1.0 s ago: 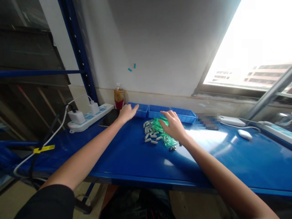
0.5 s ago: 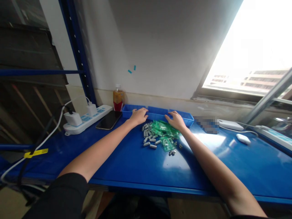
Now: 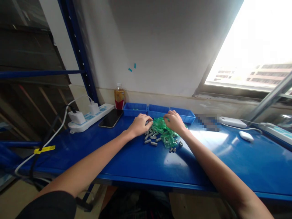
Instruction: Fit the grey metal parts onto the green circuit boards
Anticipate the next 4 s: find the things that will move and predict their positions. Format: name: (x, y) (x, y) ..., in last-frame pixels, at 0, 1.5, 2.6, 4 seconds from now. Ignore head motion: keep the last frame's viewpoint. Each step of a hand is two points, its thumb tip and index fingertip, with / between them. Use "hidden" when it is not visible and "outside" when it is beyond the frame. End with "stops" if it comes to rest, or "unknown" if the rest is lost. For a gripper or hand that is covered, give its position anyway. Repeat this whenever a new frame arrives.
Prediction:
small green plastic bag: hidden hidden (158, 123) (142, 109)
left hand: (153, 122)/(153, 122) (139, 109)/(135, 109) (155, 128)/(155, 128) (140, 105)/(139, 108)
right hand: (164, 118)/(163, 118) (163, 120)/(161, 115) (162, 124)/(162, 116) (161, 121)/(157, 116)

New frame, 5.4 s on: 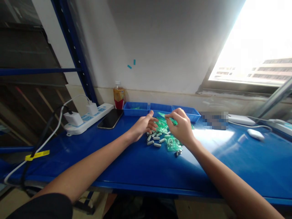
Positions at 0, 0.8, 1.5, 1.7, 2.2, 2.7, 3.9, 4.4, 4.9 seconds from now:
small green plastic bag: (162, 116) (156, 118) (157, 116) (156, 114) (135, 107) stops
small green plastic bag: hidden hidden hidden hidden hidden (160, 122) (158, 119) (153, 116) (160, 114)
left hand: (156, 114)/(158, 122) (154, 113)/(157, 121) (154, 112)/(157, 118) (152, 115)/(152, 116) (151, 117)/(145, 118) (156, 121)/(156, 124) (152, 121)/(158, 119) (151, 114)/(152, 120) (160, 129)/(163, 122)
right hand: (169, 118)/(165, 118) (164, 121)/(157, 116) (164, 119)/(160, 116) (164, 122)/(155, 118) (166, 122)/(165, 117) (166, 125)/(164, 122) (164, 113)/(158, 122) (158, 126)/(150, 120) (163, 116)/(161, 120)

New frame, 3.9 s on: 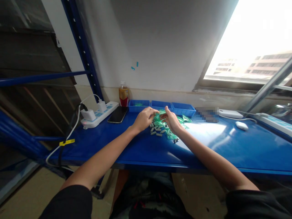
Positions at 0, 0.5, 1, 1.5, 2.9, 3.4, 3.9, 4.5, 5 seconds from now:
small green plastic bag: (159, 114) (155, 112) (161, 110) (156, 107) hidden (142, 106) (142, 106) hidden hidden
small green plastic bag: hidden hidden hidden hidden hidden hidden (158, 121) (157, 112) (156, 113)
left hand: (155, 115)/(159, 114) (154, 110)/(154, 114) (161, 122)/(163, 116) (153, 110)/(153, 109) (145, 101)/(145, 106) (158, 122)/(157, 123) (159, 121)/(156, 125) (156, 113)/(155, 112) (154, 110)/(156, 116)
right hand: (164, 109)/(159, 117) (160, 119)/(153, 115) (163, 111)/(161, 115) (160, 115)/(157, 114) (172, 113)/(165, 115) (161, 120)/(160, 120) (159, 118)/(157, 118) (160, 113)/(158, 117) (163, 116)/(157, 112)

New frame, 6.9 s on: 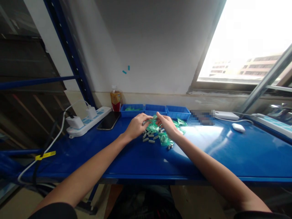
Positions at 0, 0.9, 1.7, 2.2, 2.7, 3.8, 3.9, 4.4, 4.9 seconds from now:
small green plastic bag: (154, 120) (151, 117) (153, 117) (153, 115) (147, 118) (132, 109) (132, 109) hidden hidden
grey metal cylinder: hidden hidden hidden hidden hidden (140, 126) (139, 127) (148, 124) (152, 122)
left hand: (150, 122)/(154, 119) (152, 120)/(150, 120) (153, 122)/(151, 120) (155, 125)/(154, 122) (144, 115)/(144, 117) (140, 125)/(143, 124) (139, 128)/(144, 126) (149, 122)/(148, 127) (152, 126)/(151, 124)
right hand: (156, 113)/(155, 122) (155, 120)/(153, 119) (156, 120)/(154, 119) (154, 116)/(154, 119) (152, 123)/(147, 120) (152, 127)/(150, 126) (152, 127)/(150, 126) (150, 127)/(148, 123) (153, 122)/(155, 128)

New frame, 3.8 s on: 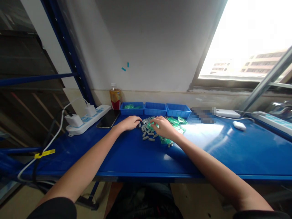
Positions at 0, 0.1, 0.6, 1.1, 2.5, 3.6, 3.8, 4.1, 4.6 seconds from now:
grey metal cylinder: (140, 125) (139, 125) (148, 122) (151, 120) (157, 109) hidden hidden hidden hidden
left hand: (140, 123)/(143, 122) (139, 127)/(144, 124) (149, 121)/(148, 125) (152, 124)/(151, 122) (142, 118)/(145, 119) (144, 125)/(142, 130) (143, 124)/(145, 125) (146, 131)/(147, 125) (143, 124)/(143, 128)
right hand: (152, 125)/(150, 124) (152, 125)/(150, 124) (150, 125)/(148, 121) (152, 120)/(155, 126) (158, 110)/(160, 111) (145, 129)/(146, 126) (145, 127)/(148, 128) (146, 123)/(150, 130) (145, 128)/(145, 125)

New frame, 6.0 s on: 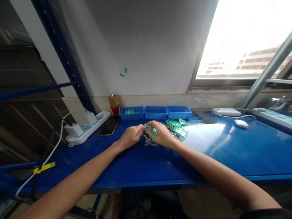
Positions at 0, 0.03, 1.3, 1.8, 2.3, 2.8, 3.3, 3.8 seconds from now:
grey metal cylinder: (145, 126) (145, 126) (145, 128) (145, 128) (146, 127) (146, 128) (145, 126) (158, 112)
left hand: (145, 129)/(143, 135) (145, 129)/(143, 135) (144, 129)/(143, 129) (145, 130)/(145, 130) (146, 133)/(146, 126) (144, 128)/(144, 131) (144, 129)/(145, 130) (147, 146)/(147, 139)
right hand: (147, 132)/(147, 127) (147, 132)/(147, 128) (144, 134)/(145, 131) (146, 130)/(147, 131) (148, 127)/(150, 132) (146, 131)/(145, 129) (146, 129)/(146, 129) (159, 113)/(159, 113)

